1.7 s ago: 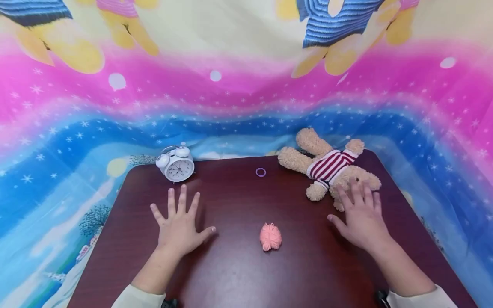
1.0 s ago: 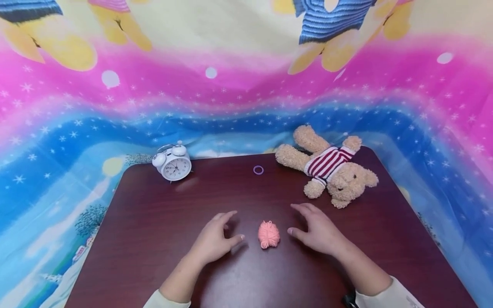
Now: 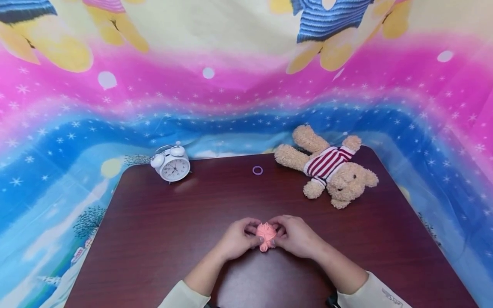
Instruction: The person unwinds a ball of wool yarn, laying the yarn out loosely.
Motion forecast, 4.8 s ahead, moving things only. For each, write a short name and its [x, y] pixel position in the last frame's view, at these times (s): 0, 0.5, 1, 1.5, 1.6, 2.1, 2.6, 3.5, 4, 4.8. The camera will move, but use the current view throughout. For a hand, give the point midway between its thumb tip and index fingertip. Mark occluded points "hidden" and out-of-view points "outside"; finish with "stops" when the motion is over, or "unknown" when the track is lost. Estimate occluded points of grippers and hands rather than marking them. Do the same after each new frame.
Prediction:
ball of peach-pink yarn: [266, 235] [261, 225] [257, 215] [254, 210] [253, 210] [252, 217] [249, 225] [220, 211] [212, 214] [199, 216]
left hand: [258, 231] [254, 222] [249, 214] [246, 210] [245, 209] [243, 213] [243, 221] [213, 210] [208, 212] [194, 214]
right hand: [266, 232] [263, 222] [259, 217] [253, 224] [256, 224] [271, 213] [276, 197] [303, 200] [322, 197] [338, 194]

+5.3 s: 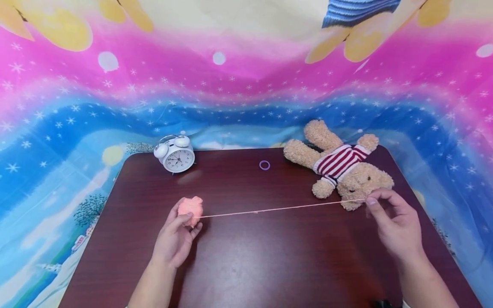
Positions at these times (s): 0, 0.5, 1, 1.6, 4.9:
ball of peach-pink yarn: [190, 210] [190, 213] [182, 210] [166, 210] hidden
left hand: [185, 206] [187, 209] [181, 208] [164, 207] unknown
right hand: [365, 199] [378, 200] [382, 202] [403, 201] [387, 211]

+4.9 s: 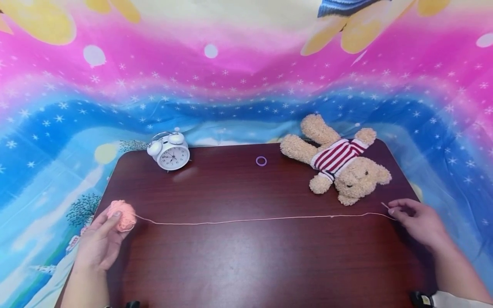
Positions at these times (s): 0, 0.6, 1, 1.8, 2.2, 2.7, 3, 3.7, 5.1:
ball of peach-pink yarn: hidden [135, 214] [142, 210] [161, 206] [180, 203] [202, 201] [213, 201] [219, 202] [198, 205]
right hand: [385, 206] [370, 201] [344, 199] [301, 198] [274, 200] [238, 212] [222, 218] [228, 212] [261, 200]

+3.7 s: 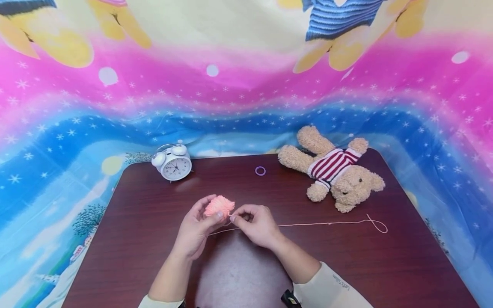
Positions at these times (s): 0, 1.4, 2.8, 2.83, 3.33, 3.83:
ball of peach-pink yarn: [220, 208] [199, 211] [182, 221] [182, 221] [173, 220] [163, 222]
left hand: [215, 205] [191, 208] [174, 214] [173, 214] [165, 213] [155, 214]
right hand: [228, 218] [260, 205] [309, 200] [310, 200] [320, 200] [330, 200]

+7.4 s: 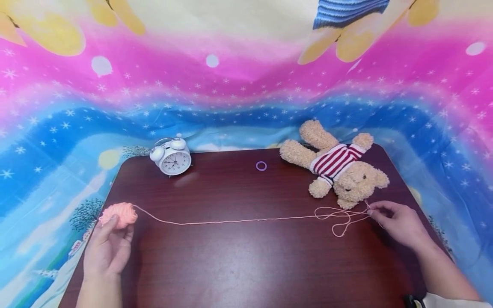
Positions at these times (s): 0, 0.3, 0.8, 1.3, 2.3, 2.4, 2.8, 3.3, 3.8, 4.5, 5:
ball of peach-pink yarn: [119, 216] [128, 212] [145, 209] [159, 207] [187, 204] [191, 204] [200, 210] [195, 209] [184, 206] [173, 207] [156, 211]
left hand: [114, 210] [123, 208] [137, 205] [157, 202] [185, 199] [188, 199] [199, 206] [194, 205] [182, 201] [168, 200] [151, 202]
right hand: [365, 209] [358, 208] [342, 203] [304, 200] [238, 209] [230, 211] [208, 212] [209, 214] [228, 211] [262, 209] [290, 207]

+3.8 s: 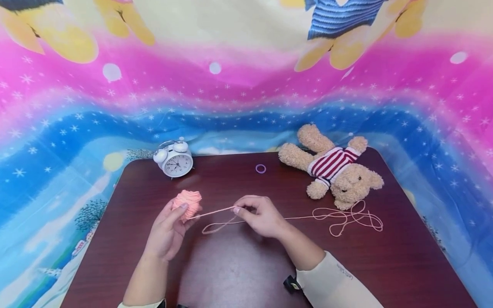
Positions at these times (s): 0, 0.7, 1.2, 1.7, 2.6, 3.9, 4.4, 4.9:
ball of peach-pink yarn: [187, 204] [176, 206] [159, 209] [149, 211] [128, 217] hidden hidden hidden
left hand: [185, 200] [171, 198] [155, 200] [144, 204] [123, 209] unknown
right hand: [229, 210] [262, 207] [288, 205] [319, 205] [372, 207] [438, 205] [437, 202] [385, 206]

